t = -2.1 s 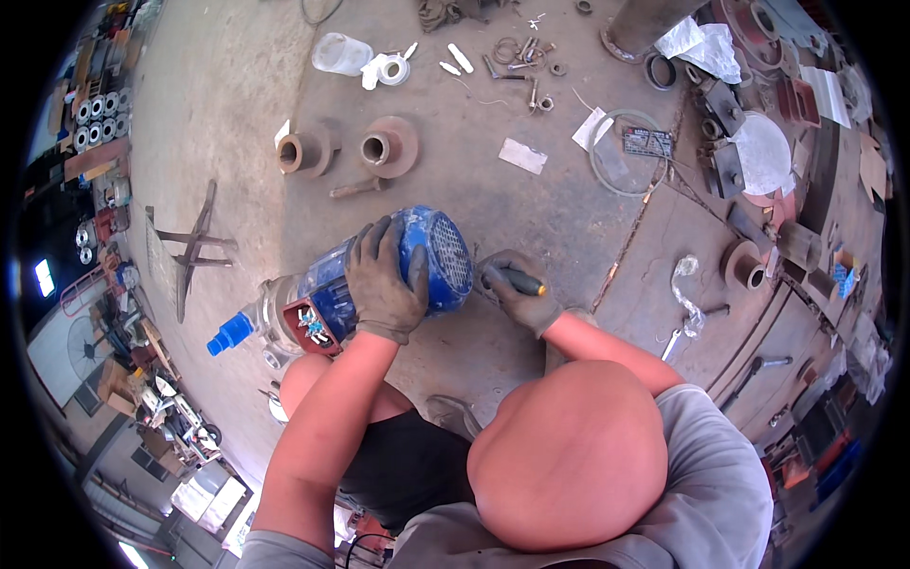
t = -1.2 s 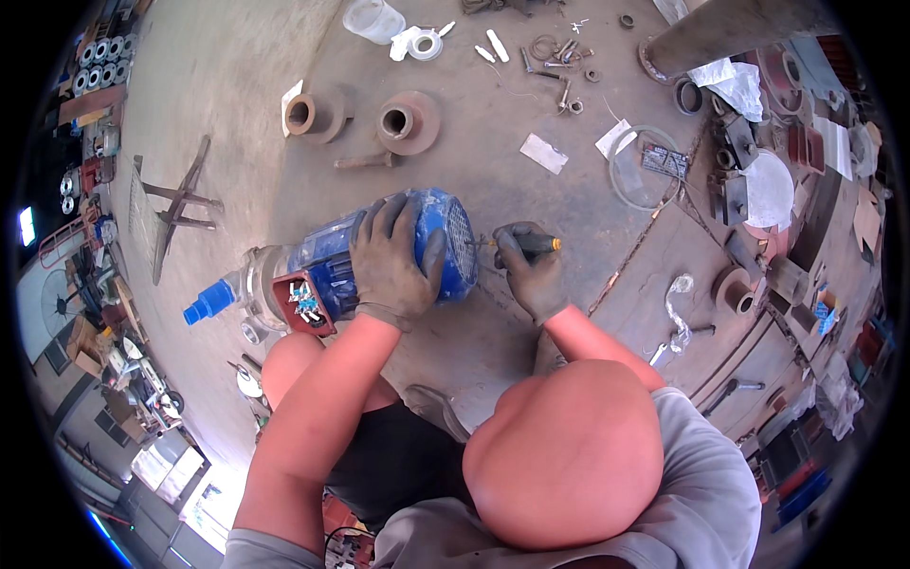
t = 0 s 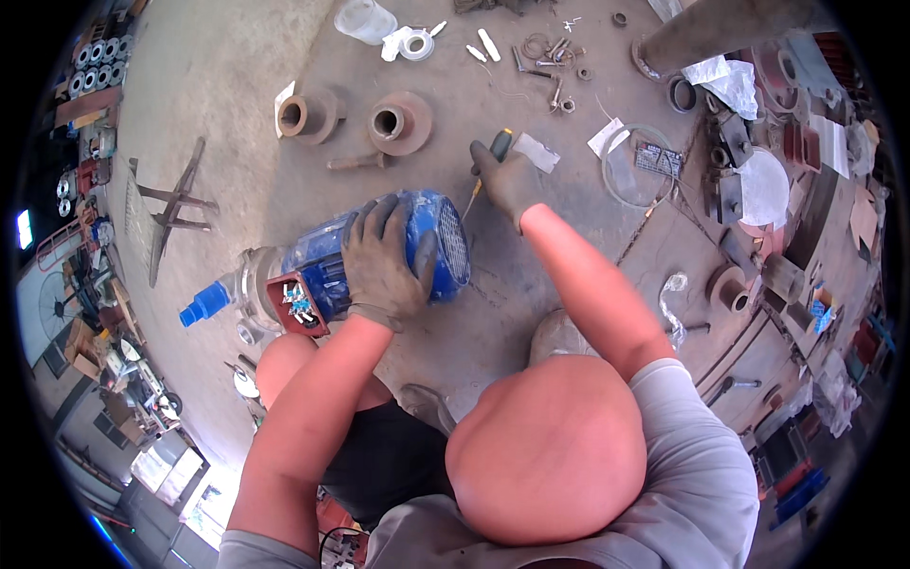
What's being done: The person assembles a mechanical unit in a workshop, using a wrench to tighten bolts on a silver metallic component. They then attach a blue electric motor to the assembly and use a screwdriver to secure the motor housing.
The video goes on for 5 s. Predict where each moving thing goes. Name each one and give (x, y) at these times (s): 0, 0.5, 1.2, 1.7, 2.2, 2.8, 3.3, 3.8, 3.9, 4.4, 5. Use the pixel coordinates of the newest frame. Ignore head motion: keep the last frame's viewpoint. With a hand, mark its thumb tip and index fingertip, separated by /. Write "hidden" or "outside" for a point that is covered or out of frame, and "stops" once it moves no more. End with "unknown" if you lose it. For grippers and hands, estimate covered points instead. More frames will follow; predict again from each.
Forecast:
screwdriver with dark green and yellow handle: (488, 164) (534, 218) (523, 256) (488, 170) (521, 232) (501, 251) (515, 223) (516, 253) (511, 266) (465, 184) (510, 262)
right hand: (469, 152)/(477, 179) (530, 214)/(519, 214) (525, 253)/(515, 245) (475, 163)/(478, 188) (516, 229)/(507, 224) (483, 248)/(478, 236) (510, 212)/(500, 216) (521, 248)/(509, 243) (513, 260)/(501, 251) (457, 181)/(465, 194) (498, 263)/(491, 251)

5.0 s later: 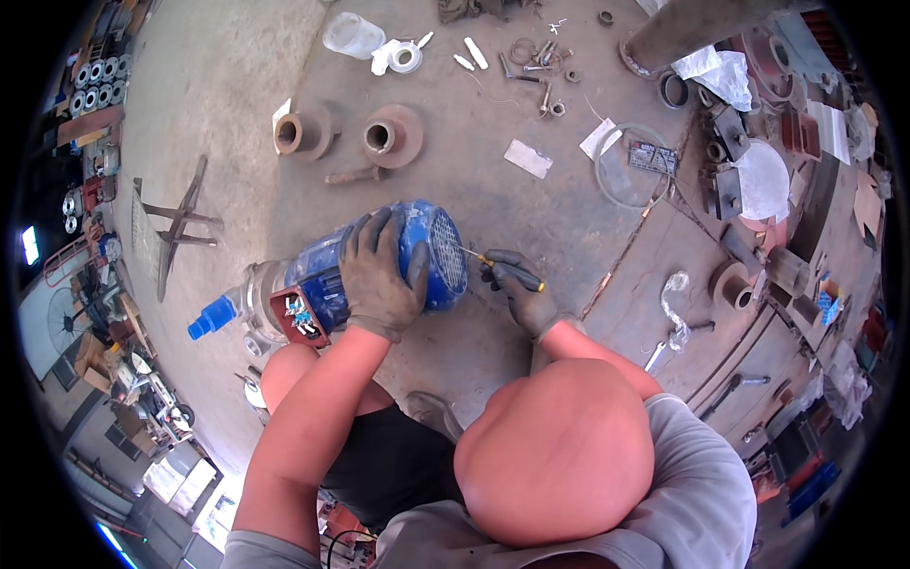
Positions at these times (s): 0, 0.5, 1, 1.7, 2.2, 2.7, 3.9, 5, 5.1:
screwdriver with dark green and yellow handle: (508, 269) (494, 177) (488, 266) (518, 255) (466, 191) (515, 264) (493, 265) (523, 238) (517, 259)
right hand: (495, 270)/(489, 258) (480, 176)/(477, 192) (472, 266)/(466, 252) (510, 241)/(498, 247) (452, 189)/(462, 212) (501, 254)/(496, 255) (470, 258)/(468, 253) (507, 225)/(497, 238) (499, 240)/(491, 249)

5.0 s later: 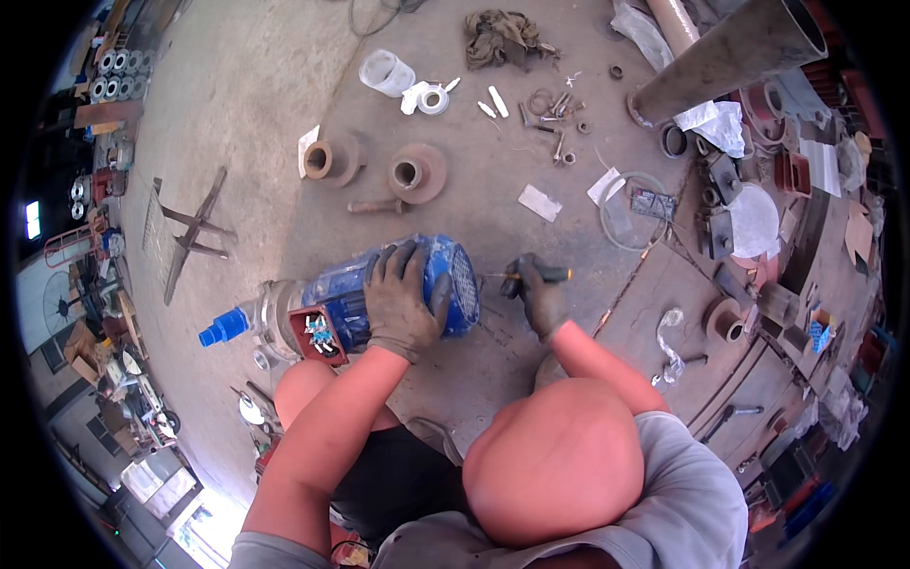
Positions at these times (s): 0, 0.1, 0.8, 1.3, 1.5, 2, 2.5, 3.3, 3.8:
screwdriver with dark green and yellow handle: (532, 275) (526, 293) (531, 282) (491, 249) (498, 225) (509, 298) (504, 221) (315, 307) hidden
left hand: (441, 280)/(420, 246) (442, 280)/(422, 246) (441, 279)/(421, 246) (441, 277)/(422, 245) (440, 278)/(422, 245) (444, 277)/(422, 244) (457, 273)/(432, 238) (385, 465)/(379, 435) (321, 408)/(319, 386)
right hand: (519, 262)/(508, 274) (510, 276)/(502, 284) (516, 270)/(508, 271) (468, 258)/(475, 263) (477, 226)/(481, 246) (489, 292)/(491, 289) (492, 208)/(496, 229) (307, 295)/(320, 278) (333, 260)/(331, 238)

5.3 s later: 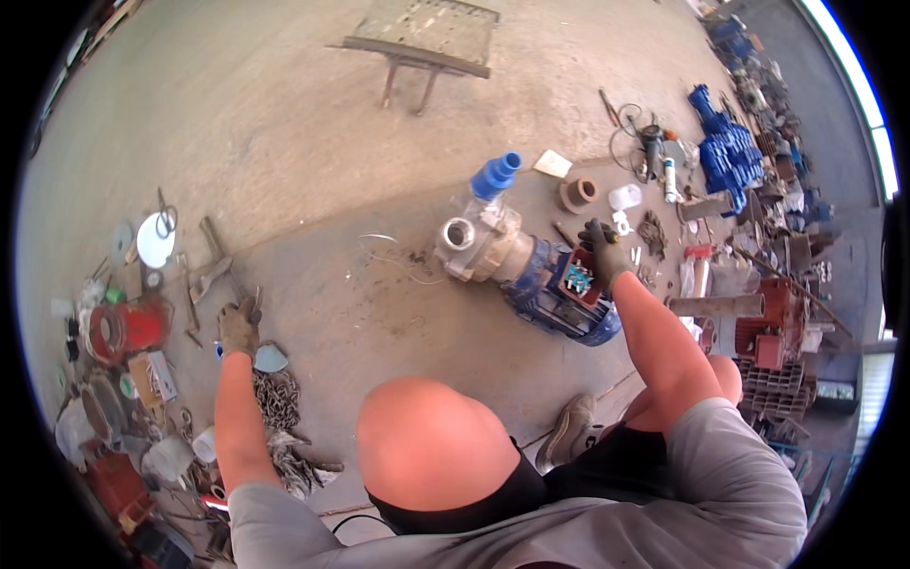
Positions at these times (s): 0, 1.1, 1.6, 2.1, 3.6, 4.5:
screwdriver with dark green and yellow handle: (591, 236) (549, 333) stops
claw hammer with black and yellow grip: (218, 253) (663, 182) (542, 175) (522, 187) (509, 181) (508, 183)
left hand: (246, 317)/(244, 299) (644, 218)/(641, 230) (540, 239)/(531, 248) (534, 237)/(525, 248) (539, 233)/(533, 247) (537, 235)/(537, 247)
right hand: (588, 221)/(582, 226) (714, 171)/(700, 165) (541, 130)/(545, 152) (501, 151)/(510, 172) (495, 173)/(503, 182) (491, 167)/(504, 182)

